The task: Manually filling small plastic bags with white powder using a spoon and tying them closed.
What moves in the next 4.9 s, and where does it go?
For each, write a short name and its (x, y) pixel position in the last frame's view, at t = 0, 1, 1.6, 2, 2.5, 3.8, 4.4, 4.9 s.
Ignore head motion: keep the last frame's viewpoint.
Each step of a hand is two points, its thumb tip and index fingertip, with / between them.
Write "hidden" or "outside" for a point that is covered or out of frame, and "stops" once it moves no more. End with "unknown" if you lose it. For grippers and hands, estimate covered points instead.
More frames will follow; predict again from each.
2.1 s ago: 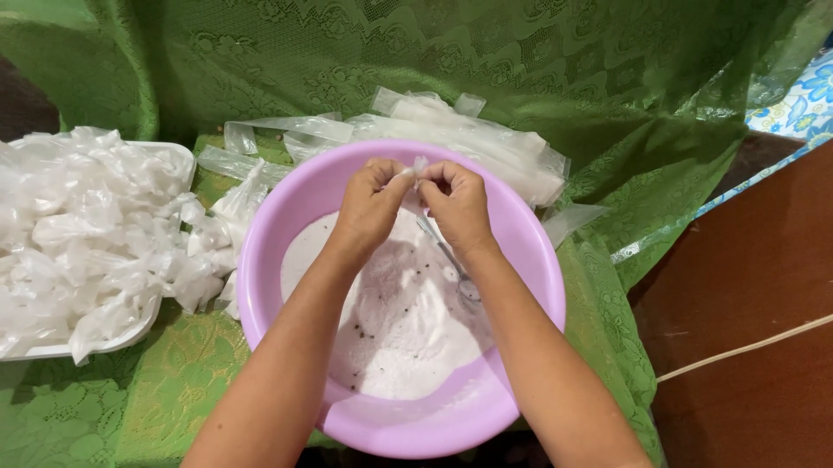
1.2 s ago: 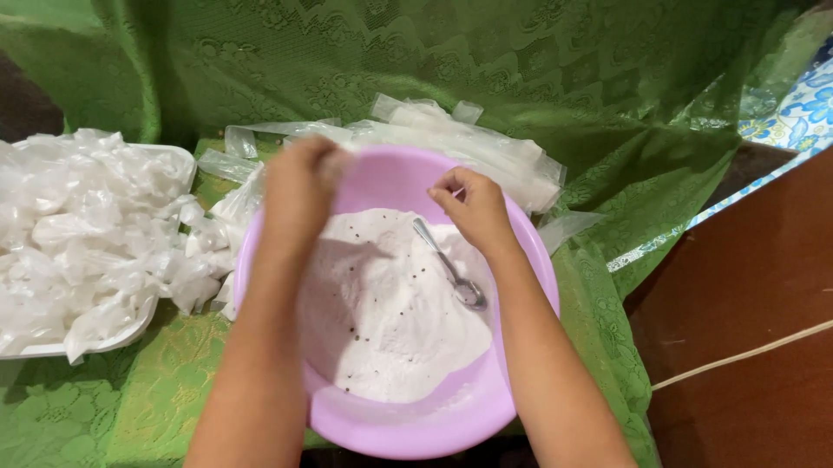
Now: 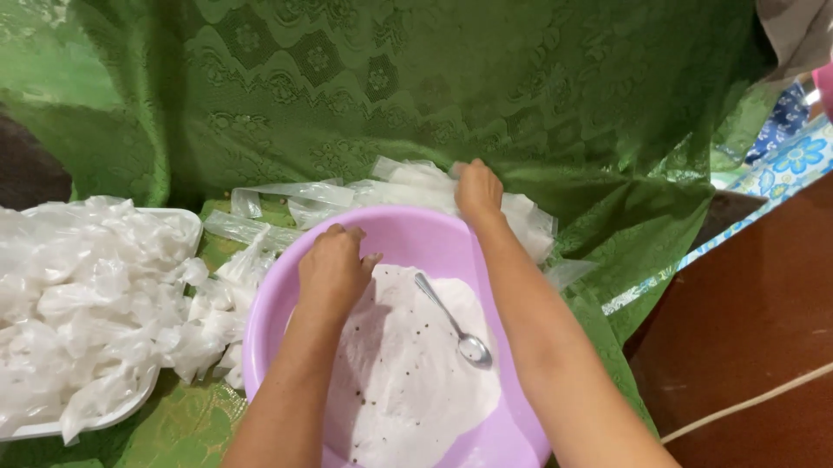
metal spoon: (453, 321) hidden (454, 330) (421, 280) (445, 291) (518, 344) (518, 335) (523, 331)
narrow clear plastic bag: (458, 173) (400, 267) (394, 262) (398, 253) (368, 212) (403, 246) (388, 354) (381, 372)
left hand: (374, 263)/(362, 241) (377, 207)/(377, 194) (401, 241)/(404, 242) (407, 250)/(394, 244) (366, 226)/(363, 216) (410, 252)/(398, 244) (396, 346)/(397, 358) (389, 369)/(377, 378)
right hand: (461, 186)/(459, 178) (422, 283)/(430, 288) (429, 287)/(426, 275) (426, 288)/(433, 284) (447, 235)/(440, 243) (578, 334)/(562, 329) (575, 326)/(565, 324) (603, 316)/(580, 313)

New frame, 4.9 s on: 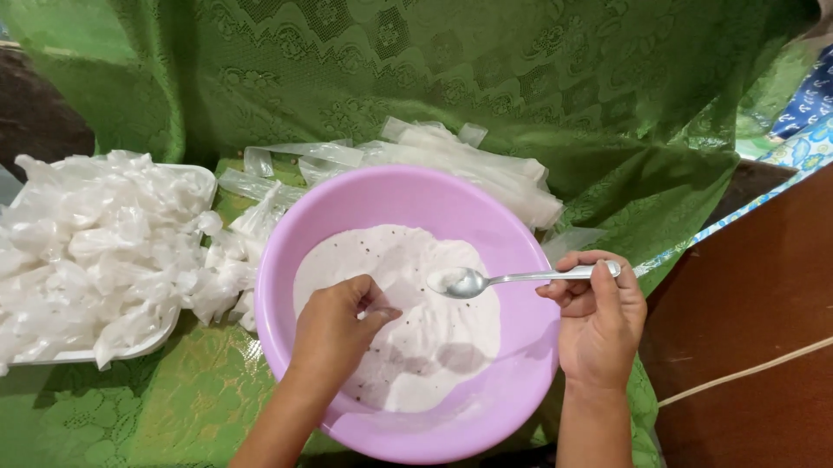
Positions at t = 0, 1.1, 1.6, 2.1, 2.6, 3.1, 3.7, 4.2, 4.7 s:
metal spoon: (521, 277) (525, 224) (467, 305) (541, 247) (531, 189) (519, 194) (512, 212) (490, 288) (512, 197)
narrow clear plastic bag: (385, 316) (413, 225) (401, 206) (415, 232) (417, 252) (418, 250) stops
left hand: (394, 313)/(382, 320) (425, 231)/(420, 232) (403, 202)/(406, 182) (416, 229)/(415, 208) (430, 251)/(428, 221) (429, 252)/(429, 226) (415, 248)/(419, 218) (417, 250)/(418, 222) (418, 255)/(418, 230)
right hand: (601, 265)/(579, 263) (592, 226)/(583, 216) (489, 280)/(476, 282) (606, 228)/(593, 222) (607, 162)/(594, 161) (580, 165)/(562, 169) (569, 191)/(552, 197) (525, 256)/(509, 258) (572, 168)/(554, 170)

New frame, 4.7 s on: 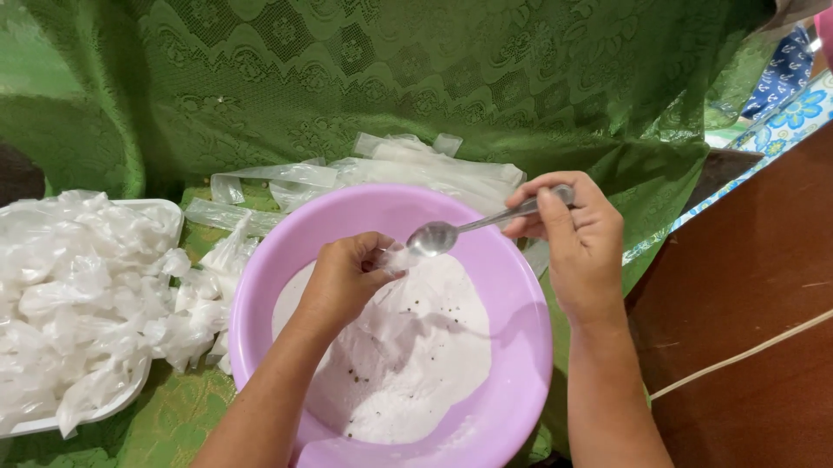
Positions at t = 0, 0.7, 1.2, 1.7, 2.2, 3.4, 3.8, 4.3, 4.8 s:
metal spoon: (488, 221) (464, 257) (477, 199) (462, 242) (472, 196) (466, 187) (451, 284) (439, 304) (439, 304)
narrow clear plastic bag: (393, 270) (393, 273) (388, 261) (389, 264) (385, 266) (383, 261) (381, 257) (385, 241) (408, 226)
left hand: (398, 281)/(396, 253) (394, 281)/(394, 252) (394, 271)/(391, 244) (386, 270)/(386, 253) (385, 271)/(383, 253) (382, 265)/(382, 229) (388, 254)/(385, 218) (386, 242)/(370, 204) (378, 290)/(375, 286)
right hand: (547, 189)/(529, 191) (500, 236)/(485, 233) (535, 164)/(520, 163) (490, 217)/(477, 219) (523, 165)/(508, 163) (517, 148)/(503, 148) (452, 246)/(446, 228) (401, 224)/(401, 223) (448, 177)/(445, 181)

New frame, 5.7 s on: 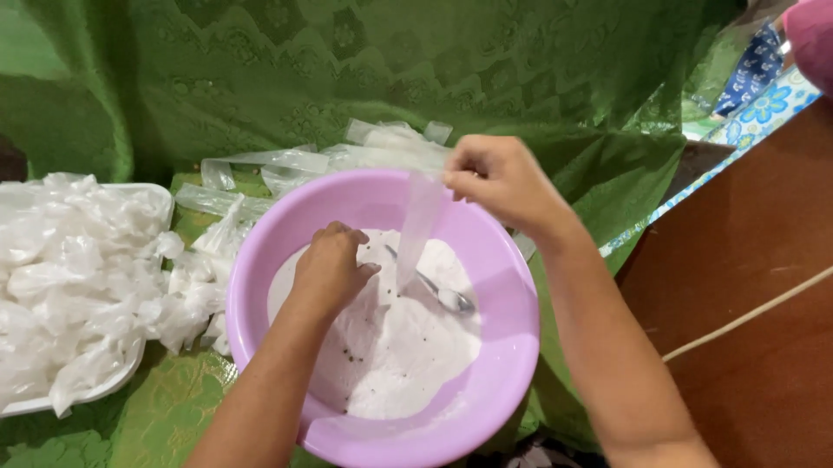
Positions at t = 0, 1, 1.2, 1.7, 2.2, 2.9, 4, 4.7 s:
narrow clear plastic bag: (418, 227) (416, 193) (417, 196) (377, 234) (381, 242) (375, 230) (370, 240) (358, 261)
left hand: (368, 271)/(363, 244) (400, 232)/(412, 249) (395, 251)/(404, 252) (350, 240)/(338, 236) (383, 248)/(386, 242) (372, 237)/(375, 230) (371, 230)/(373, 246) (359, 256)/(341, 269)
right hand: (445, 181)/(449, 186) (466, 152)/(461, 142) (369, 223)/(358, 216) (410, 222)/(409, 242) (389, 221)/(397, 245) (370, 259)/(377, 246) (384, 244)/(388, 253) (379, 270)/(378, 280)

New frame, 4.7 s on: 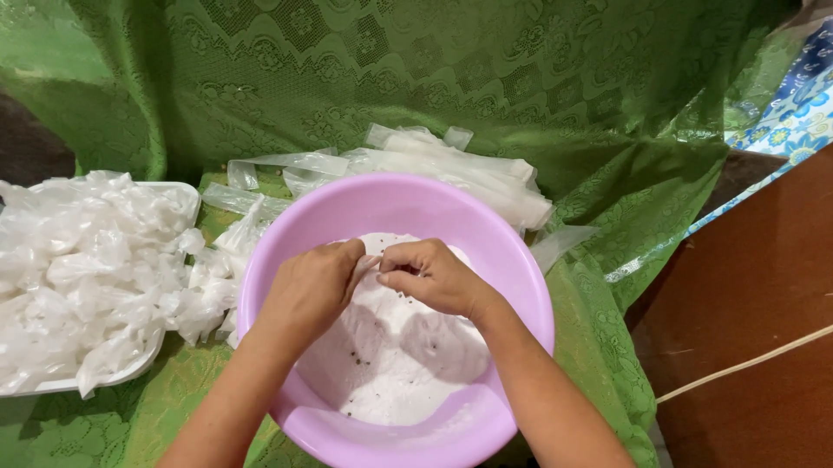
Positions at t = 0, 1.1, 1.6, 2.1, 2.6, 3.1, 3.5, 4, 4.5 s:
narrow clear plastic bag: (367, 265) (365, 269) (368, 270) (357, 261) (364, 258) (364, 262) (196, 209) hidden hidden
narrow clear plastic bag: (267, 160) (267, 160) (267, 160) (267, 160) (267, 160) (267, 160) (267, 160) (294, 161) (351, 124)
left hand: (368, 260)/(350, 272) (377, 273)/(370, 266) (363, 261)/(373, 277) (351, 255)/(362, 265) (365, 260)/(372, 255) (370, 273)/(370, 259) (198, 219)/(196, 215) (266, 175)/(272, 174) (332, 163)/(335, 145)
right hand: (387, 275)/(386, 286) (382, 267)/(380, 262) (378, 257)/(376, 261) (368, 274)/(372, 259) (380, 259)/(382, 256) (397, 251)/(396, 249) (397, 254)/(394, 227) (389, 276)/(383, 257) (403, 252)/(407, 231)

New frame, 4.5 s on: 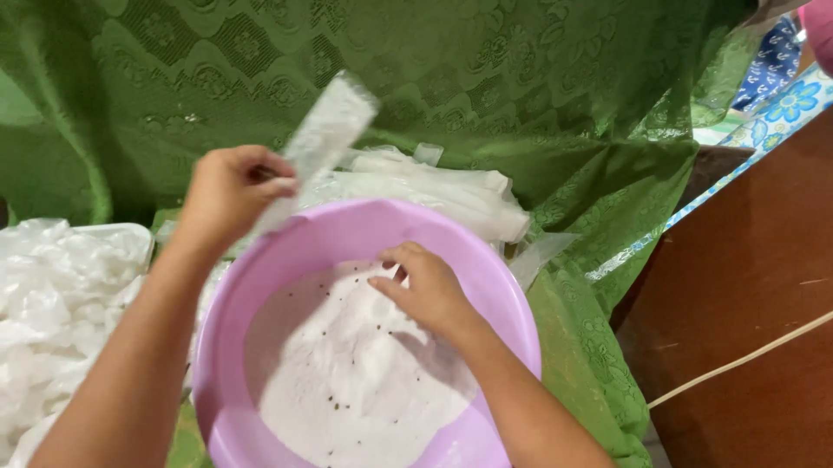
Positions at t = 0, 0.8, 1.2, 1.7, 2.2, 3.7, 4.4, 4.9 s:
metal spoon: hidden (431, 333) (431, 333) (419, 314) (410, 287) (425, 166) (425, 226) (422, 153)
narrow clear plastic bag: (310, 153) (365, 237) (329, 264) (331, 254) (331, 253) (343, 245) (332, 247) (335, 240)
left hand: (291, 197)/(293, 177) (298, 218)/(311, 260) (302, 200)/(323, 209) (350, 258)/(330, 249) (339, 248)/(334, 238) (360, 266)/(350, 246) (351, 252)/(343, 234) (358, 250)/(348, 237)
right hand: (375, 287)/(378, 263) (416, 260)/(409, 248) (375, 315)/(363, 296) (396, 300)/(395, 279) (397, 279)/(397, 273) (461, 124)/(453, 125) (456, 196)/(451, 194) (458, 112)/(450, 110)

